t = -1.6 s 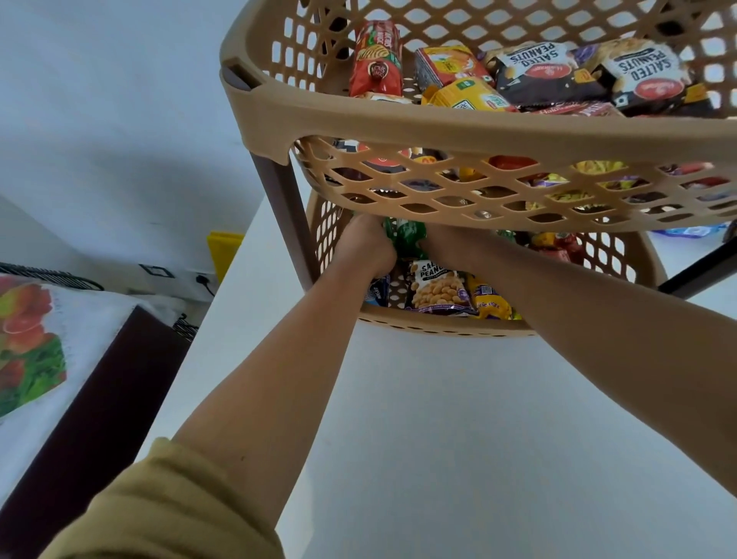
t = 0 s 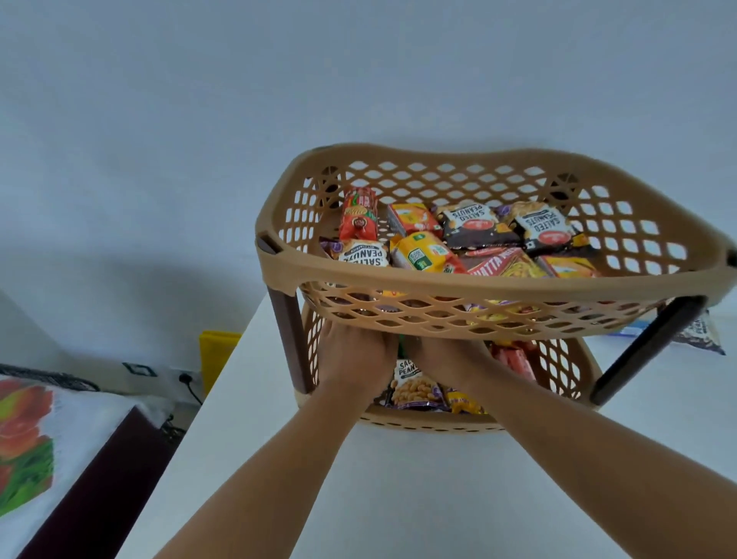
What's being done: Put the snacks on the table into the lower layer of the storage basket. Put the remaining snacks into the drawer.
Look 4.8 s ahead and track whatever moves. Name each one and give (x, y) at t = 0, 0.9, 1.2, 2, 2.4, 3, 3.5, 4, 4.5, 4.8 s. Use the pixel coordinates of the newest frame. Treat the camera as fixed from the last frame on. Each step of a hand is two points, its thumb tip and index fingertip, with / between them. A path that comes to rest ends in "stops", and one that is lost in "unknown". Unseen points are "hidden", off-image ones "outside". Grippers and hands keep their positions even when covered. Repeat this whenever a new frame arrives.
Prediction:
left hand: (391, 325)/(387, 315) outside/(397, 510) outside outside outside outside outside outside outside outside
right hand: (406, 333)/(402, 326) outside/(533, 531) outside outside outside outside outside outside outside outside

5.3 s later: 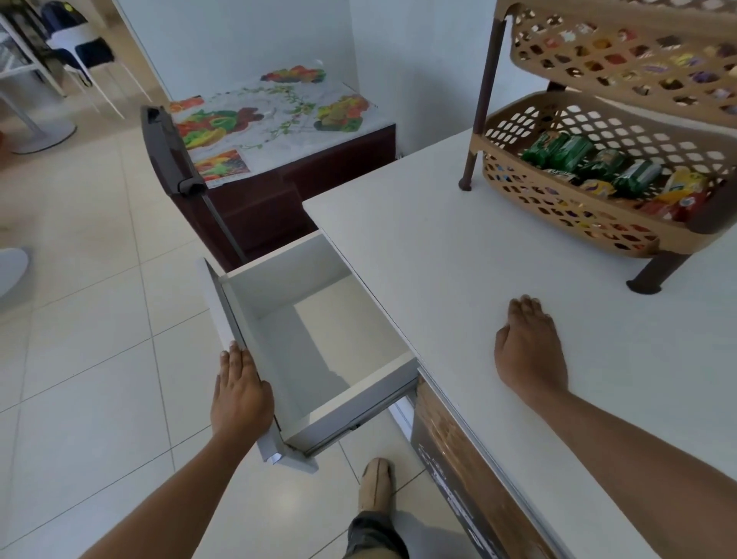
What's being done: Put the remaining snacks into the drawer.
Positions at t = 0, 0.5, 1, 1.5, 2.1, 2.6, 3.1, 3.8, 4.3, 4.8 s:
blue biscuit packet: outside outside outside outside outside outside (659, 303) (346, 373) (274, 330) (289, 309)
black salted peanuts bag: outside outside outside outside outside outside outside (547, 333) (286, 316) (281, 303)
white drawer: (302, 346) (294, 331) stops
left hand: (256, 377)/(237, 345) (422, 317)/(408, 272) (532, 302)/(508, 276) (548, 309)/(506, 293) outside outside (694, 311)/(684, 301) (348, 364)/(357, 370) (275, 317)/(276, 321) (292, 296)/(289, 308)
right hand: (510, 327)/(519, 308) (504, 329)/(522, 291) outside outside outside outside outside (508, 305)/(502, 301) (336, 317)/(336, 334) (329, 308)/(326, 321)

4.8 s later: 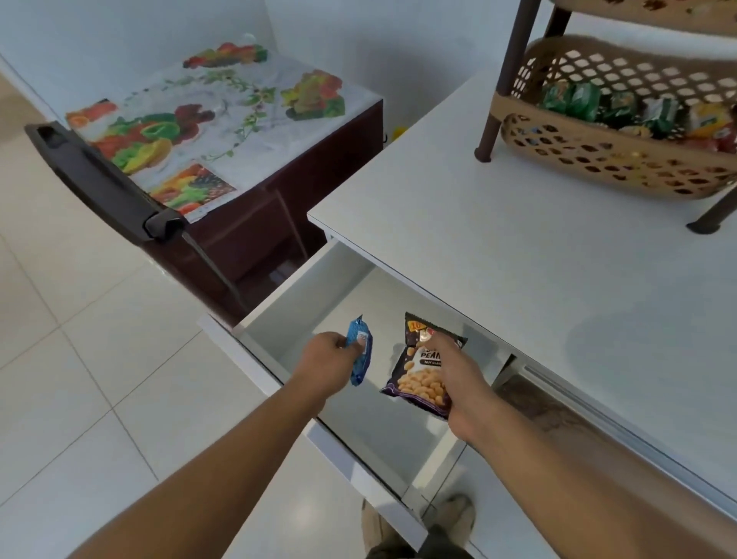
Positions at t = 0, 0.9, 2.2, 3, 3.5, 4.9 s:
blue biscuit packet: (359, 350) (376, 340) (358, 335) (358, 335) (358, 335) hidden
black salted peanuts bag: (425, 365) (394, 338) (364, 271) (364, 271) (364, 271) hidden
white drawer: (363, 375) (363, 375) (348, 356) (364, 327) (381, 313) (403, 306)
left hand: (360, 334)/(355, 348) (373, 349)/(366, 347) (325, 384)/(322, 365) (366, 340)/(355, 288) (406, 300)/(398, 248) (389, 300)/(395, 274)
right hand: (421, 339)/(411, 353) (403, 346)/(411, 356) (364, 389)/(379, 358) (368, 375)/(404, 334) (416, 318)/(459, 283) (442, 320)/(458, 298)

